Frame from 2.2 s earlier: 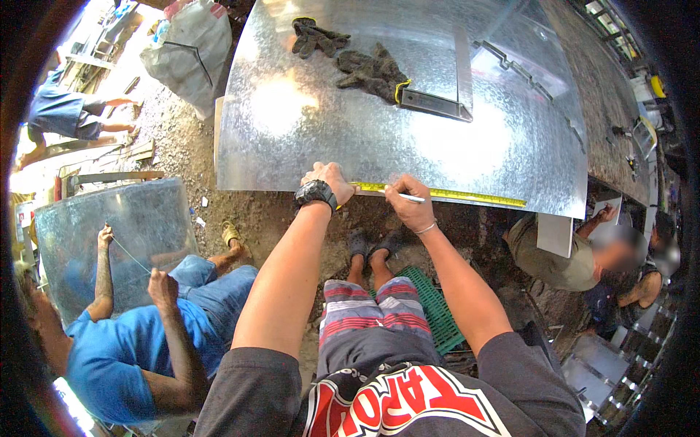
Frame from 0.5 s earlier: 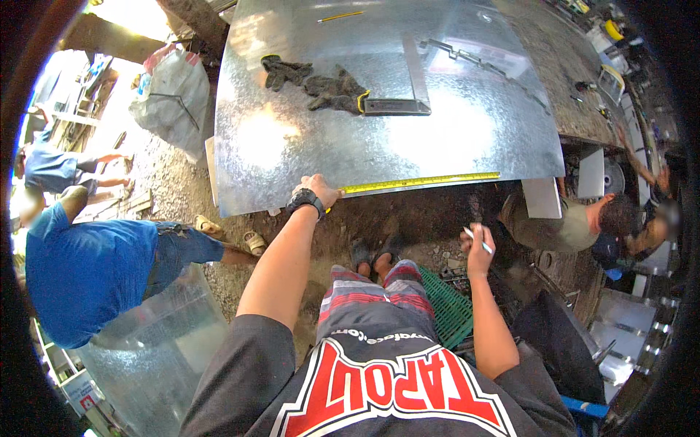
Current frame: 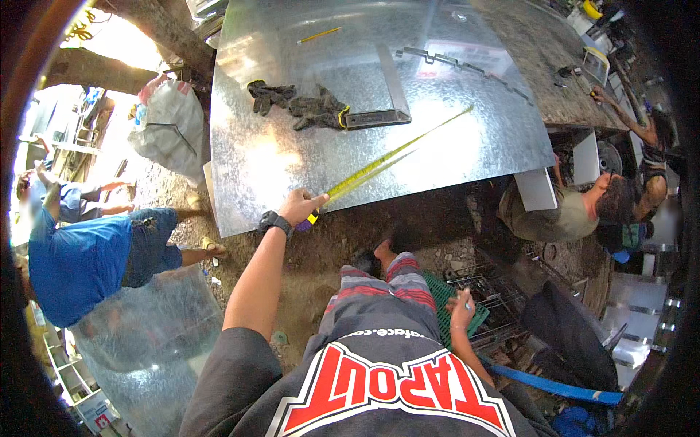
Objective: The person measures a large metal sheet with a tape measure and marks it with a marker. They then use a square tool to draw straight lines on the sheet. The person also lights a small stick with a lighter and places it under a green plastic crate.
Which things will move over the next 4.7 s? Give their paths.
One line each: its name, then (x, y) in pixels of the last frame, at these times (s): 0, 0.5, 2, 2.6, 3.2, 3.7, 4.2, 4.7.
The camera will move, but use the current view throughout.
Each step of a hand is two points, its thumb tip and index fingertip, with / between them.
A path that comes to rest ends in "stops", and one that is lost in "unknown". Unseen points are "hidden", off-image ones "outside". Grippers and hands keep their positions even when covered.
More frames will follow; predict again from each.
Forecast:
purple and yellow tape measure: (308, 216) (288, 200) (282, 176) stops
white marker pen: (466, 303) (462, 147) (470, 290) (412, 263) (380, 255) (391, 244) (409, 228) (441, 246)
metal try square: (398, 110) (398, 110) (457, 253) (390, 232) (359, 223) (368, 215) (384, 202) (396, 193)
left hand: (326, 198)/(310, 204) (301, 180)/(277, 185) (313, 125)/(304, 102) (313, 238)/(308, 214) (337, 269)/(347, 234) (353, 254)/(365, 209) (373, 233)/(390, 187) (387, 228)/(404, 183)
right hand: (468, 288)/(458, 291) (450, 137)/(456, 133) (463, 269)/(464, 269) (396, 253)/(398, 247) (363, 245)/(365, 240) (377, 237)/(376, 231) (399, 223)/(395, 219) (447, 239)/(437, 240)

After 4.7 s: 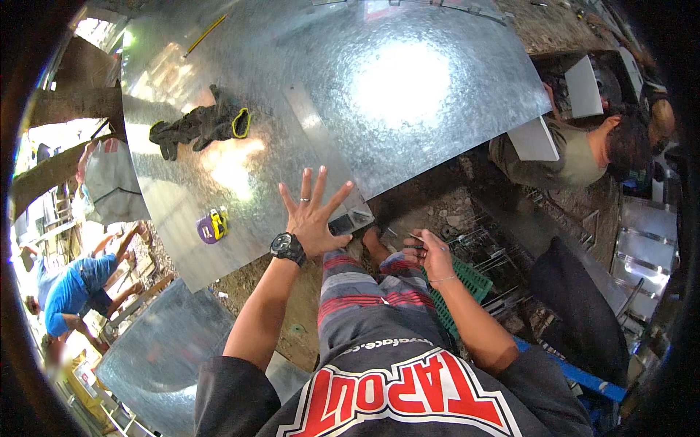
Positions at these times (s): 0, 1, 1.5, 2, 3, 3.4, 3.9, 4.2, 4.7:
white marker pen: (419, 239) (392, 220) (394, 220) (387, 221) (404, 243) (435, 240) (429, 238) (417, 231) (394, 226)
right hand: (424, 231)/(413, 232) (387, 221)/(385, 204) (387, 222)/(386, 203) (380, 223)/(376, 204) (394, 237)/(390, 229) (426, 241)/(425, 230) (421, 239)/(419, 228) (409, 233)/(408, 221) (386, 228)/(384, 213)

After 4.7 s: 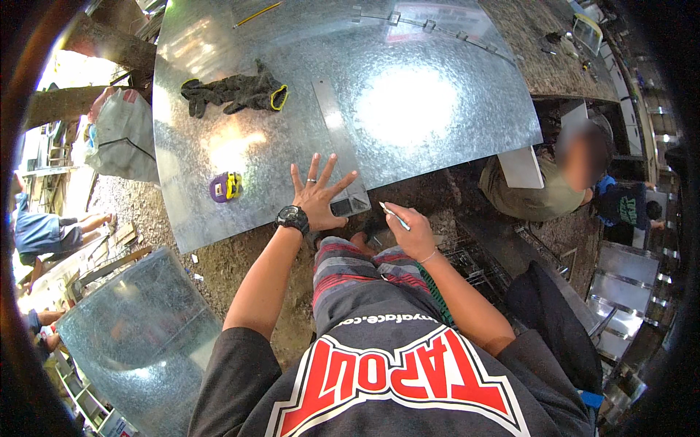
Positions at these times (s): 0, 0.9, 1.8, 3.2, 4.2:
white marker pen: (395, 216) (366, 176) (404, 255) (377, 236) (349, 155)
metal try square: (352, 185) (349, 175) (342, 186) (340, 186) (338, 172)
right hand: (387, 217)/(387, 204) (366, 183)/(361, 172) (397, 253)/(396, 247) (371, 233)/(373, 221) (347, 158)/(346, 151)

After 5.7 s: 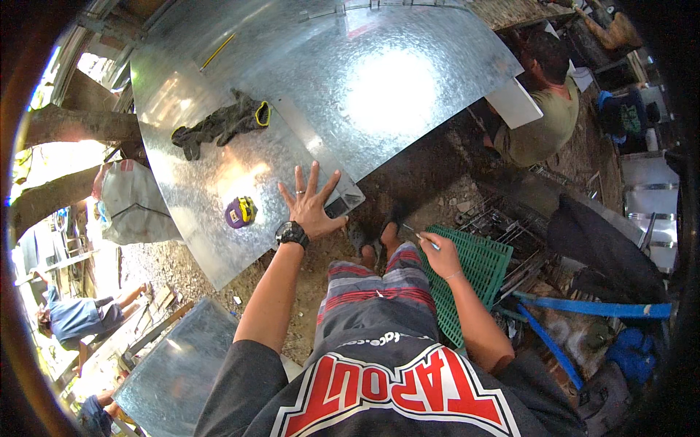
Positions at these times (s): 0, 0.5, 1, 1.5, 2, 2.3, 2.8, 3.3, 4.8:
white marker pen: (424, 238) (420, 232) (375, 194) (342, 154) (401, 226) (435, 245) (440, 241) (378, 223) (380, 226)
metal try square: (341, 182) (341, 183) (343, 184) (335, 176) (339, 178) (341, 179) (326, 191) (325, 199) (320, 198)
right hand: (422, 240)/(421, 234) (414, 231)/(413, 225) (368, 193)/(365, 183) (337, 155)/(335, 150) (392, 226)/(391, 220) (426, 242)/(426, 236) (432, 241)/(431, 235) (365, 231)/(368, 218) (371, 214)/(365, 212)

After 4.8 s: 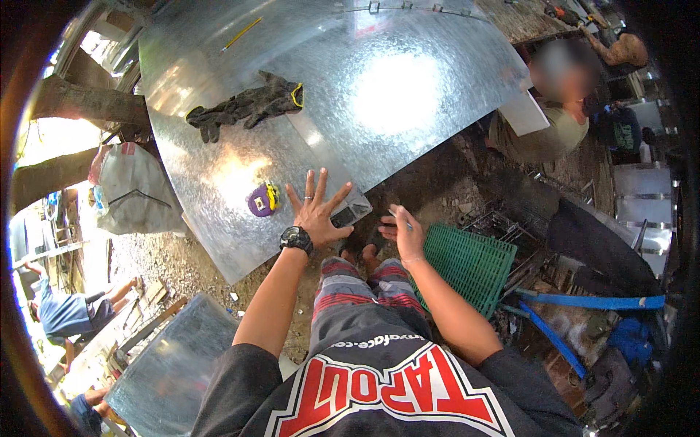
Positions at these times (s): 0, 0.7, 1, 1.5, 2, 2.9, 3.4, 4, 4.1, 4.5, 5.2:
white marker pen: (405, 221) (380, 209) (378, 210) (340, 155) (418, 246) (425, 242) (408, 225) (375, 210) (374, 212) (344, 175) (424, 253)
right hand: (399, 208)/(389, 207) (375, 208)/(373, 195) (373, 210)/(369, 197) (339, 158)/(339, 155) (409, 247)/(408, 239) (418, 242)/(418, 235) (400, 227)/(400, 218) (369, 212)/(365, 199) (368, 214)/(363, 200) (338, 173)/(335, 166) (417, 254)/(416, 245)

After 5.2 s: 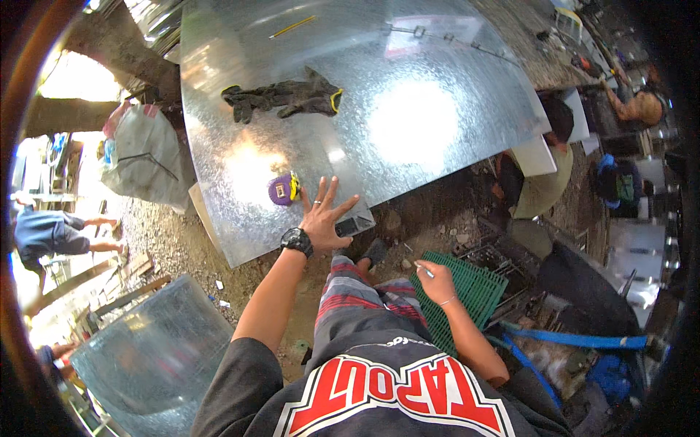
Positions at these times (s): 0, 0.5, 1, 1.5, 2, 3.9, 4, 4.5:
white marker pen: (424, 270) (413, 275) (382, 240) (374, 223) (351, 166) (466, 287) (471, 300) (425, 331)
metal try square: (354, 201) (348, 207) (348, 204) (347, 204) (345, 191) (479, 285) (477, 306) (436, 336)
left hand: (345, 243)/(357, 198) (339, 245)/(350, 199) (339, 243)/(349, 196) (340, 244)/(351, 198) (341, 245)/(353, 197) (464, 393)/(483, 374) outside unknown
right hand: (418, 269)/(418, 262) (406, 273)/(407, 267) (376, 238)/(377, 227) (367, 221)/(366, 211) (345, 167)/(344, 166) (482, 284)/(470, 280) (485, 297)/(475, 295) (441, 338)/(433, 329)

